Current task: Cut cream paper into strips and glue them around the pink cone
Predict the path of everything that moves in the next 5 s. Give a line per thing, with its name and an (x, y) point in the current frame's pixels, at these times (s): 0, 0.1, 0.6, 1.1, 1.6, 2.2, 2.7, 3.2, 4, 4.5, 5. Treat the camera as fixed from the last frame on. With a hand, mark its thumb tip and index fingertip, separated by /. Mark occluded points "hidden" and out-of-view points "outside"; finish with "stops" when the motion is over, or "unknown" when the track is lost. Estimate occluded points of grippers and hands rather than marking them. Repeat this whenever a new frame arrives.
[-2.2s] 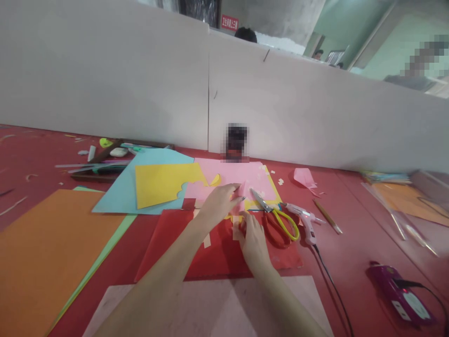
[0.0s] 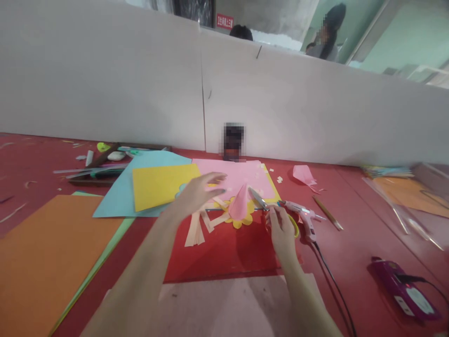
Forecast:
bunch of cream paper strips: (195, 230) (195, 230) (193, 235) (192, 236) (192, 239) (189, 240) (193, 237) (202, 231) (191, 220) (192, 221) (204, 225)
left hand: (224, 191)/(227, 181) (203, 181)/(205, 179) (197, 217)/(194, 213) (196, 220)/(193, 215) (194, 222)/(193, 217) (191, 218)/(191, 219) (194, 224)/(191, 226) (190, 214)/(190, 212) (183, 206)/(181, 211) (190, 211)/(185, 218) (202, 218)/(196, 224)
right hand: (273, 209)/(268, 210) (272, 210)/(268, 210) (269, 212)/(266, 212) (268, 213)/(265, 213) (270, 213)/(266, 213) (205, 247)/(193, 246) (206, 243)/(199, 238) (212, 230)/(209, 236) (211, 230)/(209, 235) (219, 223)/(208, 225) (223, 221)/(219, 223)

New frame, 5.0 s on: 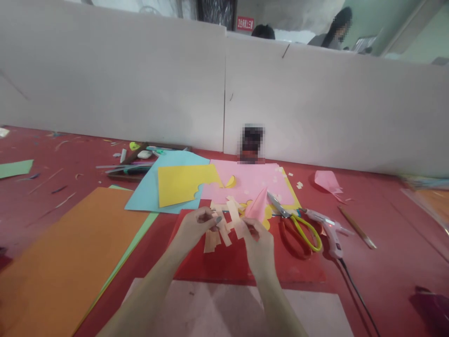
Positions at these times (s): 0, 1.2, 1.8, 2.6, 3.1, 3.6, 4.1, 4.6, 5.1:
bunch of cream paper strips: (224, 227) (227, 228) (227, 233) (241, 225) (225, 236) (229, 236) (228, 241) (229, 239) (233, 236)
left hand: (220, 218)/(214, 223) (222, 220)/(226, 212) (221, 220)/(225, 214) (211, 217)/(212, 215) (220, 219)/(218, 218) (223, 221)/(223, 218) (222, 224)/(226, 219) (219, 221)/(223, 215) (224, 224)/(226, 221)
right hand: (241, 224)/(237, 225) (227, 227)/(223, 241) (228, 227)/(221, 239) (242, 220)/(237, 230) (227, 228)/(220, 237) (228, 229)/(223, 240) (228, 230)/(221, 243) (238, 222)/(223, 230) (241, 219)/(225, 241)

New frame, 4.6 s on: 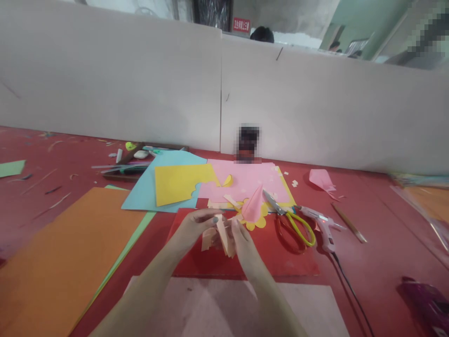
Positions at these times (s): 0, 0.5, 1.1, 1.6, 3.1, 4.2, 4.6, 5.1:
bunch of cream paper strips: (225, 236) (229, 233) (230, 228) (228, 227) (222, 223) (234, 220) (256, 212) (258, 212)
left hand: (216, 219)/(219, 213) (220, 222)/(222, 219) (221, 217)/(224, 215) (221, 220)/(223, 227) (213, 216)/(221, 222) (229, 219)/(234, 220) (252, 207)/(254, 209) (253, 209)/(256, 207)
right hand: (233, 219)/(219, 228) (237, 217)/(221, 238) (228, 224)/(225, 236) (227, 226)/(223, 231) (226, 228)/(218, 233) (238, 224)/(233, 231) (266, 212)/(259, 215) (269, 212)/(265, 211)

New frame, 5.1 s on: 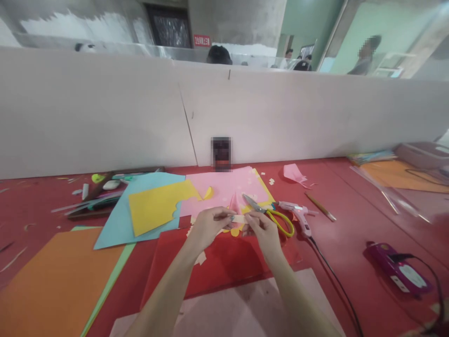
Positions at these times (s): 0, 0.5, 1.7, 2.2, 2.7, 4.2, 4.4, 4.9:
scissors with yellow and red handles: (267, 212) (267, 212) (265, 213) (273, 200) (261, 216) (268, 208) (263, 207) (251, 189)
bunch of cream paper strips: (239, 219) (240, 219) (228, 209) (244, 202) (239, 165) (240, 180) (237, 180) (242, 178)
left hand: (233, 218)/(236, 216) (236, 218)/(236, 218) (216, 211)/(219, 213) (230, 201)/(232, 205) (226, 172)/(227, 174) (231, 181)/(232, 184) (228, 180)/(229, 183) (234, 181)/(235, 183)
right hand: (248, 217)/(245, 217) (249, 218)/(246, 219) (275, 229)/(276, 221) (266, 215)/(268, 211) (254, 220)/(251, 224) (265, 217)/(268, 223) (264, 217)/(266, 217) (253, 192)/(248, 185)

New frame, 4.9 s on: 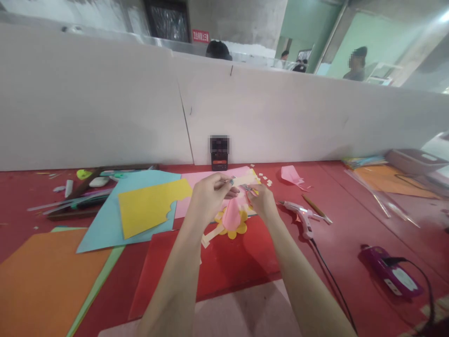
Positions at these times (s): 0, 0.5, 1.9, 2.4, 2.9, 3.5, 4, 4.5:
bunch of cream paper strips: (243, 180) (221, 172) (238, 238) (238, 240) (237, 239) (234, 245) (240, 247) (238, 247)
left hand: (234, 182)/(235, 184) (211, 180)/(210, 181) (234, 243)/(236, 246) (233, 247)/(233, 253) (229, 242)/(230, 244) (223, 245)/(217, 256) (233, 253)/(231, 262) (230, 247)/(226, 260)
right hand: (251, 193)/(247, 186) (230, 211)/(229, 203) (242, 231)/(240, 233) (243, 231)/(244, 229) (246, 229)/(247, 228) (258, 232)/(257, 229) (248, 234)/(246, 234) (247, 243)/(245, 240)

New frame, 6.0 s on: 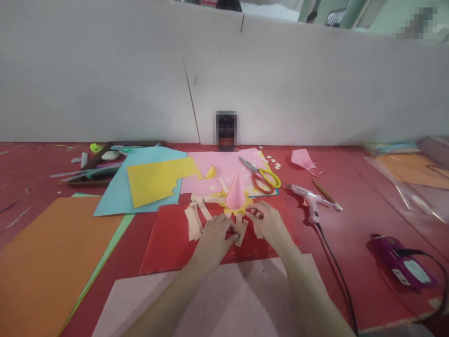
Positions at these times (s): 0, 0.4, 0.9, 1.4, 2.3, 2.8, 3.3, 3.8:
bunch of cream paper strips: (240, 231) (245, 235) (246, 233) (242, 218) (237, 221) (238, 227) stops
left hand: (234, 236)/(234, 235) (236, 239)/(234, 236) (239, 236)/(235, 233) (235, 225)/(233, 227) (230, 217)/(232, 220) (230, 227)/(233, 228) (231, 228)/(229, 219) (231, 228)/(225, 219)
right hand: (248, 213)/(246, 212) (245, 221)/(245, 219) (245, 220)/(245, 217) (247, 212)/(245, 208) (247, 210)/(247, 216) (262, 209)/(262, 212) (260, 223)/(258, 222) (259, 225)/(256, 222)

